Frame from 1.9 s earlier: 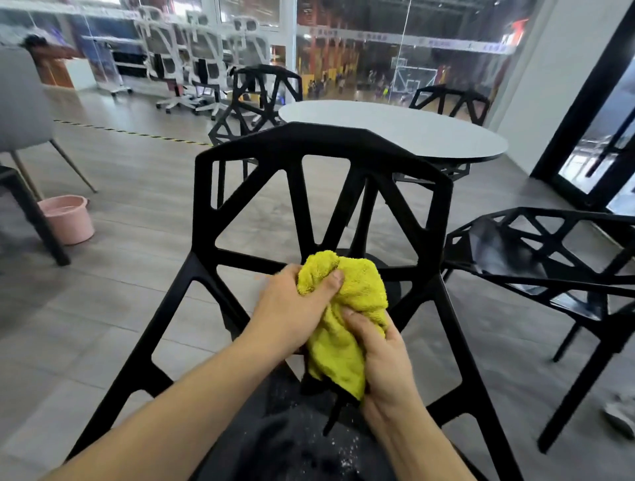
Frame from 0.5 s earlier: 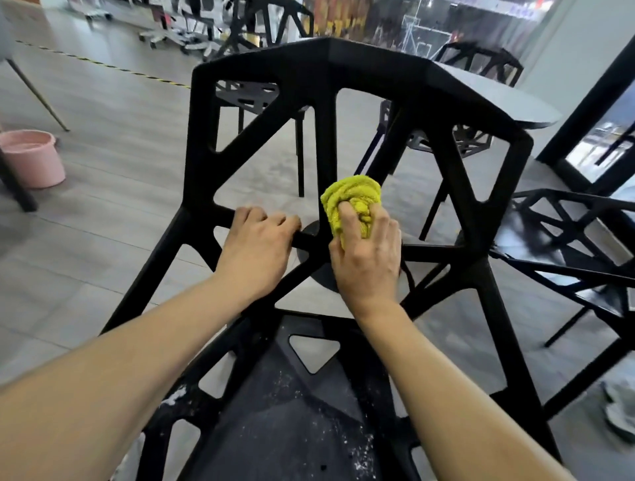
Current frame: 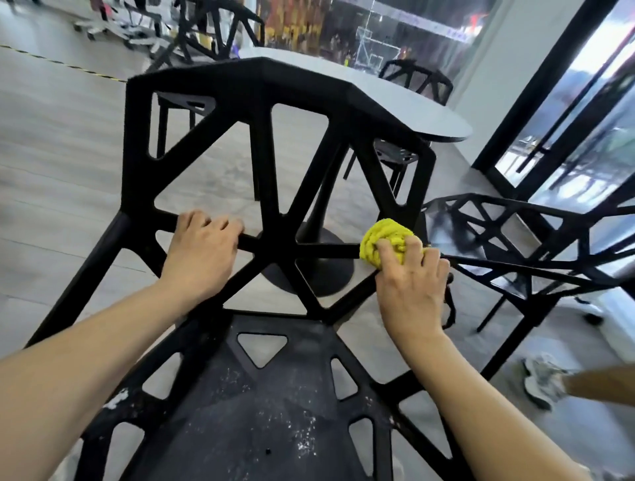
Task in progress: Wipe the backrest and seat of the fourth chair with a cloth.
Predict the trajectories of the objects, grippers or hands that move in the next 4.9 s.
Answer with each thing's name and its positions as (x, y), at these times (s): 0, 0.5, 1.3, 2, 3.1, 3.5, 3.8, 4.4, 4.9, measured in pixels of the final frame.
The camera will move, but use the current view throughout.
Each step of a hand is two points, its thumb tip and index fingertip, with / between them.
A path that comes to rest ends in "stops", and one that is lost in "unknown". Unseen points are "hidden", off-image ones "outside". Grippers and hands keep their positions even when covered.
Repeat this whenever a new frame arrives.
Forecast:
yellow cleaning cloth: (387, 244) (362, 93) (376, 137) (276, 208) (229, 313) (118, 226) (87, 272) (231, 296) (159, 354)
left hand: (229, 239)/(230, 236) (230, 244)/(231, 233) (228, 243)/(239, 227) (224, 248)/(233, 226) (47, 305)/(75, 288) (18, 350)/(48, 335) (38, 337)/(63, 323) (69, 318)/(98, 305) (59, 326)/(87, 298)
right hand: (401, 266)/(392, 244) (357, 121)/(355, 89) (372, 141)/(384, 119) (281, 229)/(276, 207) (203, 326)/(208, 304) (110, 237)/(115, 203) (89, 286)/(83, 248) (226, 298)/(245, 284) (146, 365)/(162, 338)

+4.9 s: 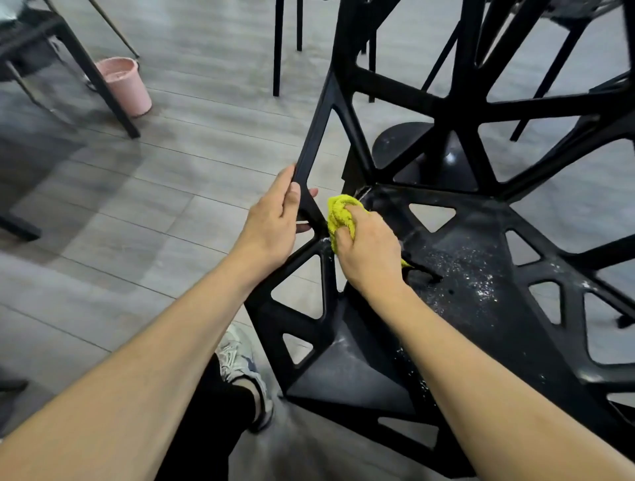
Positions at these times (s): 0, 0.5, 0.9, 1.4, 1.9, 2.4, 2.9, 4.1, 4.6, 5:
yellow cleaning cloth: (347, 220) (351, 240) (353, 230) (335, 252) (292, 297) (370, 334) (484, 242) (417, 242) (401, 197) (479, 214)
left hand: (291, 182)/(300, 164) (289, 184)/(307, 170) (289, 181)/(300, 166) (290, 183)/(304, 171) (290, 184)/(307, 170) (295, 189)/(291, 154) (370, 268)/(373, 238) (346, 260)/(358, 239) (349, 255)/(354, 229) (348, 256)/(356, 233)
right hand: (341, 226)/(346, 208) (336, 248)/(345, 231) (340, 234)/(344, 215) (323, 268)/(327, 238) (280, 308)/(276, 282) (357, 357)/(356, 326) (467, 255)/(481, 226) (409, 251)/(412, 225) (390, 207)/(397, 190) (469, 199)/(484, 192)

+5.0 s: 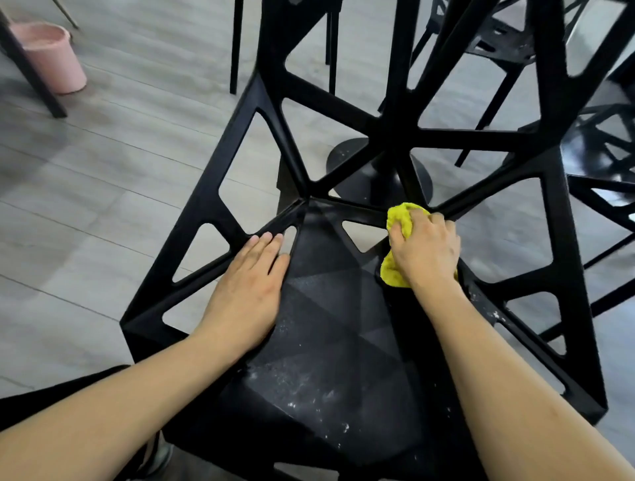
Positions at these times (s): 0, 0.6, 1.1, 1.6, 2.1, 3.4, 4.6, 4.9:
yellow cleaning cloth: (409, 238) (337, 218) (456, 247) (416, 259) (364, 242) (352, 406) (412, 234) (320, 209)
left hand: (269, 276)/(281, 251) (271, 280)/(278, 251) (269, 280)/(277, 254) (269, 281)/(280, 255) (267, 273)/(279, 250) (267, 330)/(287, 304) (331, 308)/(329, 266) (330, 309)/(326, 268)
right hand: (400, 223)/(415, 216) (321, 208)/(319, 197) (428, 236)/(425, 230) (413, 230)/(425, 232) (356, 250)/(350, 227) (336, 421)/(348, 387) (398, 234)/(416, 225) (309, 221)/(316, 200)

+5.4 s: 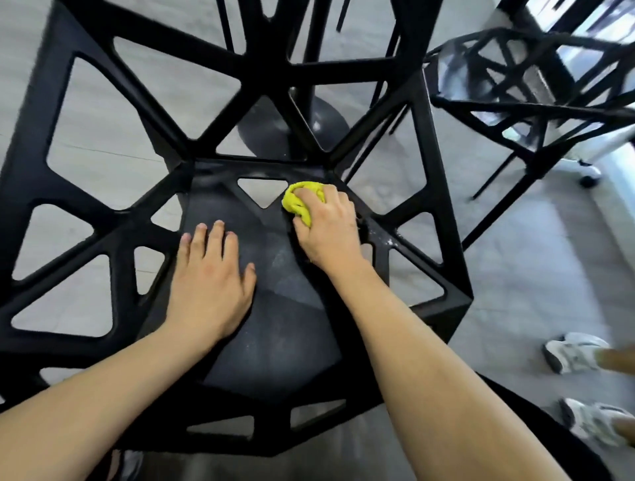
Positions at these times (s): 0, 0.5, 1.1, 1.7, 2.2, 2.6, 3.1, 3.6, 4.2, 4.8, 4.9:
yellow cleaning cloth: (307, 202) (325, 315) (386, 240) (314, 169) (375, 249) (390, 250) (390, 271) (334, 277) (363, 295) (307, 380) (397, 338)
left hand: (243, 269)/(223, 242) (244, 276)/(227, 241) (316, 303)/(310, 260) (315, 298)/(309, 258) (313, 294)/(309, 254) (312, 293)/(308, 253) (308, 290)/(307, 255) (240, 270)/(244, 252) (219, 273)/(228, 262) (215, 283)/(229, 269) (217, 283)/(230, 268)
right hand: (298, 218)/(298, 192) (318, 331)/(309, 287) (387, 244)/(379, 229) (316, 173)/(313, 163) (375, 251)/(372, 232) (390, 241)/(398, 227) (380, 274)/(378, 252) (322, 302)/(320, 261) (349, 318)/(350, 285) (296, 408)/(302, 358) (376, 356)/(393, 319)

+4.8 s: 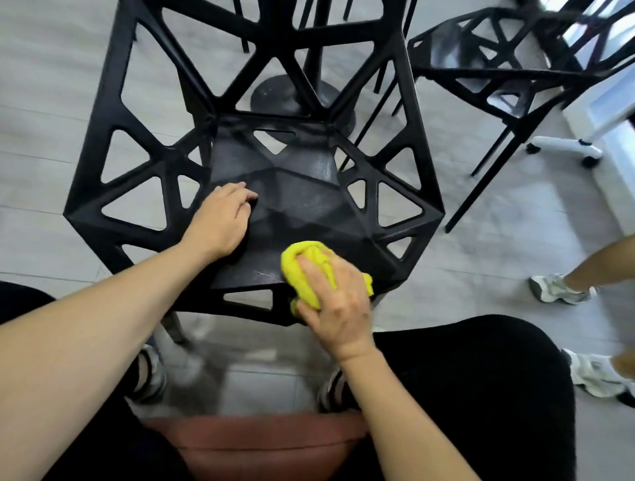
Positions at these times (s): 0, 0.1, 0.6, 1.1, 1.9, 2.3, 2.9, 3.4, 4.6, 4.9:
yellow cleaning cloth: (313, 272) (386, 248) (371, 241) (431, 197) (407, 86) (439, 197) (327, 151) (263, 132) (121, 211) (188, 264)
left hand: (242, 203)/(253, 197) (244, 204)/(253, 197) (257, 212)/(252, 199) (322, 229)/(320, 204) (323, 225)/(322, 200) (317, 228)/(314, 205) (265, 212)/(267, 190) (264, 212)/(266, 189) (96, 129)/(121, 128) (90, 125)/(115, 124)
right hand: (303, 292)/(309, 256) (368, 261)/(384, 236) (352, 255)/(360, 230) (421, 203)/(448, 168) (403, 83)/(422, 63) (434, 201)/(454, 181) (324, 151)/(325, 144) (252, 139)/(262, 124) (102, 230)/(105, 207) (181, 292)/(167, 259)

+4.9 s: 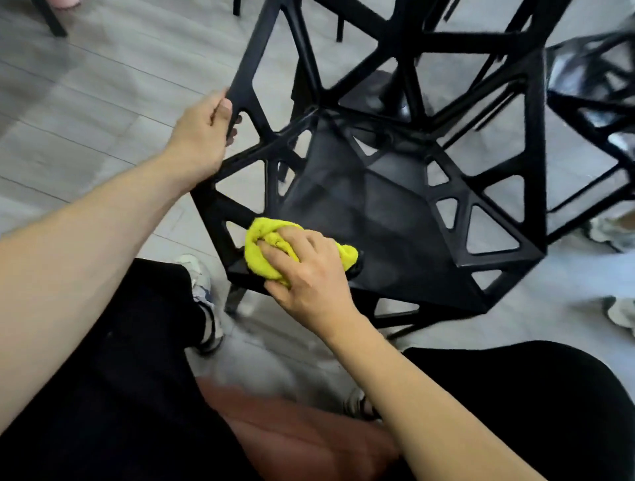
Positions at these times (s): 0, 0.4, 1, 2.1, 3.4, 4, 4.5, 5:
yellow cleaning cloth: (281, 251) (377, 260) (438, 288) (387, 133) (377, 173) (417, 59) outside outside
left hand: (224, 102)/(243, 103) (222, 106)/(236, 101) (283, 204)/(287, 178) (285, 188)/(284, 172) (298, 159)/(300, 155) (353, 28)/(358, 22) outside outside
right hand: (270, 276)/(264, 242) (353, 272)/(368, 244) (421, 295)/(444, 283) (370, 135)/(382, 115) (364, 183)/(367, 166) (408, 74)/(416, 49) outside outside

